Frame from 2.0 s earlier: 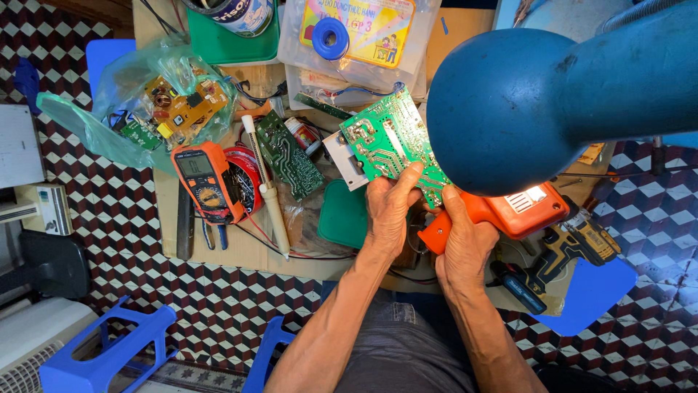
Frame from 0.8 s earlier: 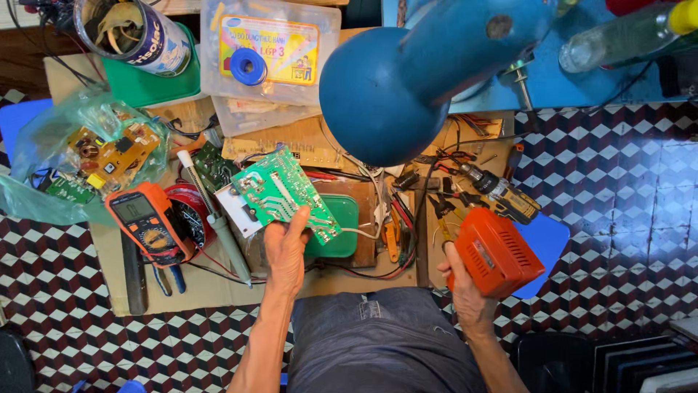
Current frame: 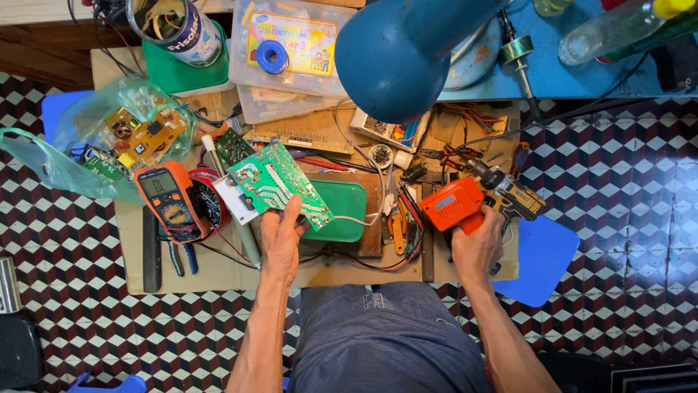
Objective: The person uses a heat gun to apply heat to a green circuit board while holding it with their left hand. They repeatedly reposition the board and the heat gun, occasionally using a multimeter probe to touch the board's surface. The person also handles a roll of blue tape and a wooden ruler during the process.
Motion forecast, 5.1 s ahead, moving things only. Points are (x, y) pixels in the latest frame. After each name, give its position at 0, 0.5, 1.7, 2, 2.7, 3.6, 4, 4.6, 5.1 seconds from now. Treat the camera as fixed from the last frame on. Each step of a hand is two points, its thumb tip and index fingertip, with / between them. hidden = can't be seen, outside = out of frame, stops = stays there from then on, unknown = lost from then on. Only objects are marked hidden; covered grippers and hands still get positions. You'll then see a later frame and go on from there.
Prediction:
green circuit board with metal heatsink: (273, 187) (232, 172) (239, 180) (258, 183) (285, 179) (316, 93) stops
orange soldering heat gun: (456, 206) (463, 216) (471, 198) stops
thin metal pick with wire loop handle: hidden hidden hidden hidden (394, 231) (451, 207) (469, 160) (424, 144) (390, 163)
left hand: (294, 200)/(295, 192) (254, 186)/(251, 175) (254, 193)/(252, 185) (275, 197)/(274, 189) (298, 193)/(299, 196) (339, 121)/(344, 108) (349, 113)/(356, 108) (349, 116)/(356, 113) (345, 117)/(351, 107)
right hand: (459, 225)/(482, 207) (467, 236)/(490, 219) (402, 224)/(414, 205) (403, 229)/(402, 223) (402, 233)/(400, 229) (459, 207)/(475, 193) (430, 170)/(424, 153) (372, 120)/(381, 109) (357, 123)/(367, 116)

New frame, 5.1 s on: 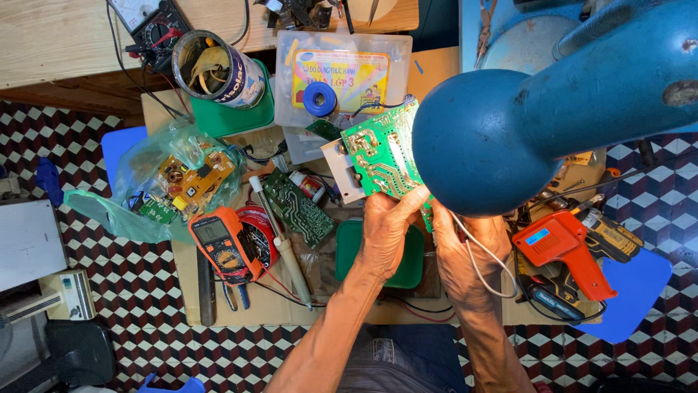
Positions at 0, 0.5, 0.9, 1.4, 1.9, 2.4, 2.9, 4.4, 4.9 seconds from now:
thin metal pick with wire loop handle: (481, 253) (487, 253) (486, 250) (474, 249) (469, 252) (472, 254) (466, 256) stops
right hand: (437, 200)/(449, 192) (437, 197)/(447, 191) (436, 196)/(440, 190) (431, 196)/(438, 188) (428, 201)/(434, 195) (429, 202)/(436, 197) (427, 201)/(433, 195) (426, 202)/(432, 195) (430, 203)/(439, 198)

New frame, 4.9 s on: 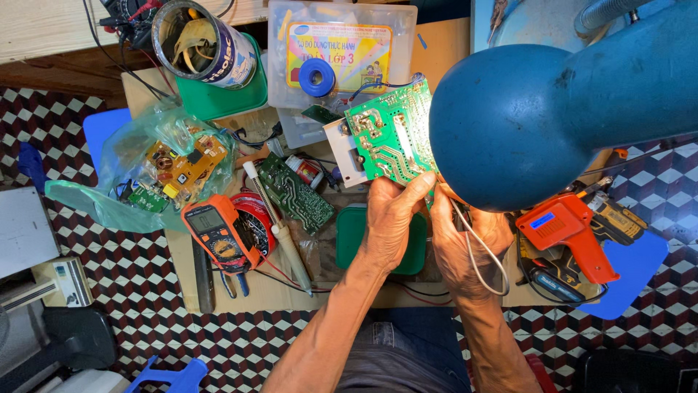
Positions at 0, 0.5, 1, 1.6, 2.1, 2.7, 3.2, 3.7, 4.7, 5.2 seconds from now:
thin metal pick with wire loop handle: (479, 247) (482, 244) (490, 235) (489, 234) (486, 234) (484, 233) (486, 233) (482, 233) stops
left hand: (427, 178)/(433, 158) (423, 178)/(428, 161) (422, 180)/(427, 163) (421, 183)/(424, 163) (418, 185)/(424, 164) (419, 186)/(423, 165) (419, 185)/(423, 166) (416, 186)/(418, 166) stops
right hand: (438, 189)/(449, 183) (434, 188)/(445, 183) (438, 183)/(448, 176) (436, 188)/(443, 180) (433, 189)/(439, 183) (432, 189)/(438, 182) (433, 191)/(439, 187) (433, 191)/(439, 184) (431, 191)/(435, 188) (430, 192)/(433, 188)

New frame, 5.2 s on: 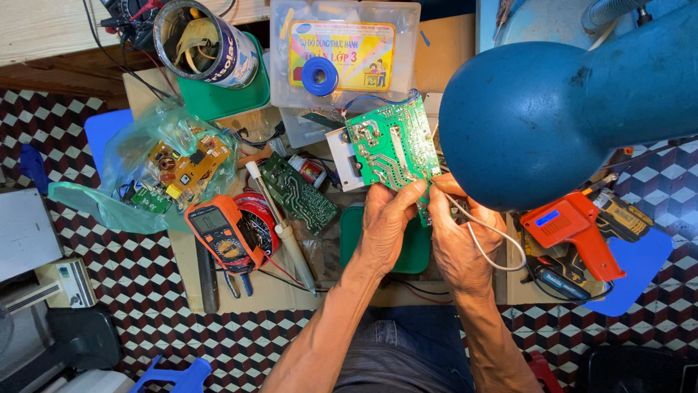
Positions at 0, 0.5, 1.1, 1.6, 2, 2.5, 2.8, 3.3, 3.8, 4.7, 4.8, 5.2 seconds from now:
green circuit board with metal heatsink: (388, 150) (388, 154) (389, 155) (390, 155) (389, 155) (388, 156) (389, 157) (390, 157) (388, 157) (381, 168) (377, 168) (351, 175)
orange soldering heat gun: (568, 224) (568, 224) (568, 224) (568, 224) (568, 224) (568, 224) (568, 224) (568, 224) (568, 224) (568, 224) (568, 224) (564, 204)
left hand: (418, 185)/(418, 163) (417, 188)/(420, 170) (414, 189)/(414, 170) (416, 190)/(418, 171) (416, 189)/(418, 170) (416, 190)/(417, 171) (415, 190)/(417, 171) (416, 191)/(419, 173) (415, 191)/(416, 172) (402, 197)/(399, 174) (399, 198)/(399, 176) (376, 208)/(373, 180)
right hand: (435, 188)/(438, 184) (437, 187)/(438, 185) (432, 192)/(438, 187) (433, 191)/(437, 187) (436, 192)/(440, 188) (434, 192)/(440, 188) (434, 193)/(439, 188) (436, 193)/(439, 187) (432, 193)/(437, 188) (506, 256)/(510, 234) (560, 255)/(581, 237) (571, 237)/(607, 207)

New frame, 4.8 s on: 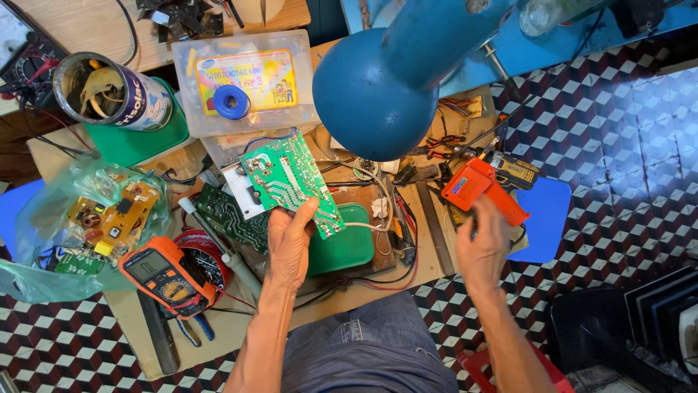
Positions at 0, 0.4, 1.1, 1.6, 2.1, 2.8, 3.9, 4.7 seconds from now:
green circuit board with metal heatsink: (287, 182) (266, 194) (254, 222) (253, 241) (270, 205) (293, 147) stops
orange soldering heat gun: (478, 188) (467, 183) (425, 208) (406, 186) (410, 182) (432, 178) (436, 194) (446, 204)
left hand: (312, 203)/(310, 186) (294, 217)/(290, 195) (281, 244)/(279, 224) (280, 263)/(284, 245) (301, 229)/(302, 209) (324, 178)/(327, 157) (324, 171)/(321, 152) (322, 172)/(321, 156)
right hand: (469, 222)/(477, 202) (480, 207)/(496, 175) (394, 223)/(396, 221) (383, 206)/(388, 209) (386, 201)/(390, 206) (404, 193)/(405, 197) (395, 216)/(396, 205) (407, 225)/(408, 209)

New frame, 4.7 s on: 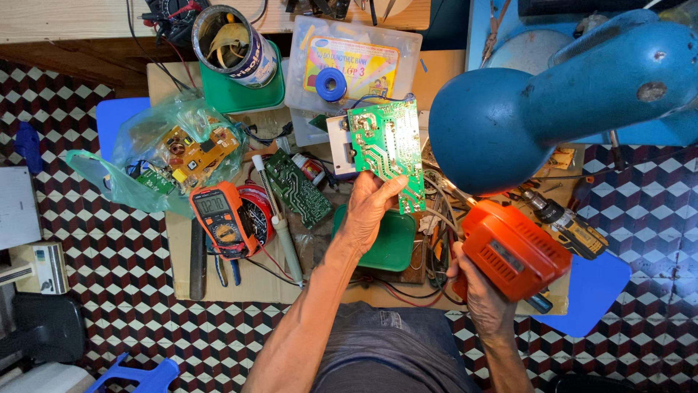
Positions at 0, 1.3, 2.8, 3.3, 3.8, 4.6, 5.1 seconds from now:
green circuit board with metal heatsink: (382, 146) (340, 169) (396, 147) (396, 146) (397, 145) (389, 148) (385, 199)
orange soldering heat gun: (511, 250) (541, 250) stops
thin metal pick with wire loop handle: hidden hidden (500, 205) (488, 213) (487, 214) (470, 226) (458, 250)
left hand: (403, 179)/(404, 163) (367, 200)/(365, 183) (423, 184)/(424, 167) (425, 180)/(424, 164) (427, 181)/(426, 163) (420, 184)/(420, 170) (400, 224)/(395, 214)
right hand: (462, 255)/(467, 240) (438, 215)/(445, 215) (449, 184)/(451, 175) (442, 186)/(446, 180) (441, 186)/(445, 180) (432, 192)/(438, 189) (422, 232)/(425, 228)

